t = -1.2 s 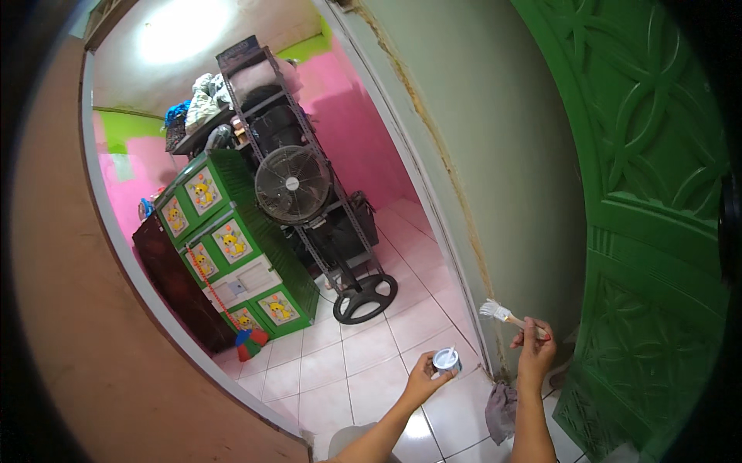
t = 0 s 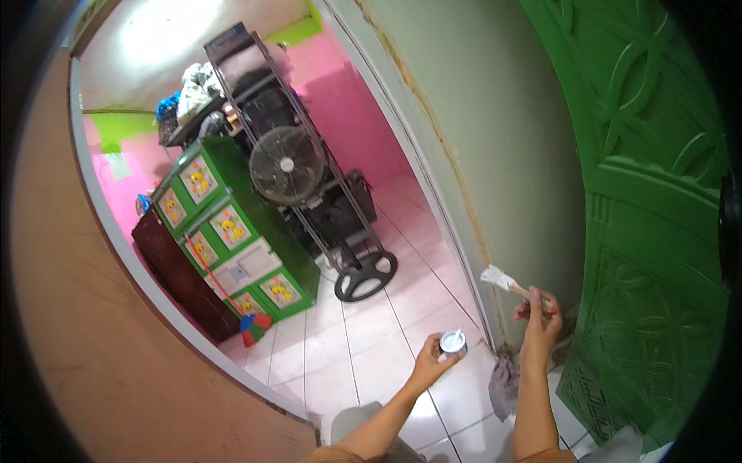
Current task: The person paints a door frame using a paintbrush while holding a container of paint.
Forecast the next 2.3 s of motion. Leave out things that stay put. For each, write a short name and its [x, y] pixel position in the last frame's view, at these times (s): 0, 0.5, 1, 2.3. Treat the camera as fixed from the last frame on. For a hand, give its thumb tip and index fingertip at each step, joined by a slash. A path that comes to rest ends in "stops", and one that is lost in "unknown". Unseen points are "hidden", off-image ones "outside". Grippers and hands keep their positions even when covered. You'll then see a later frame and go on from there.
wooden-handled paintbrush: [515, 288] [515, 279] [519, 294] [494, 360]
small paint can: [452, 344] [463, 349] [474, 366] [486, 367]
left hand: [462, 355]/[450, 336] [472, 360]/[461, 341] [481, 375]/[470, 360] [490, 375]/[476, 360]
right hand: [536, 292]/[531, 293] [538, 284]/[533, 283] [543, 295]/[537, 294] [502, 363]/[503, 361]

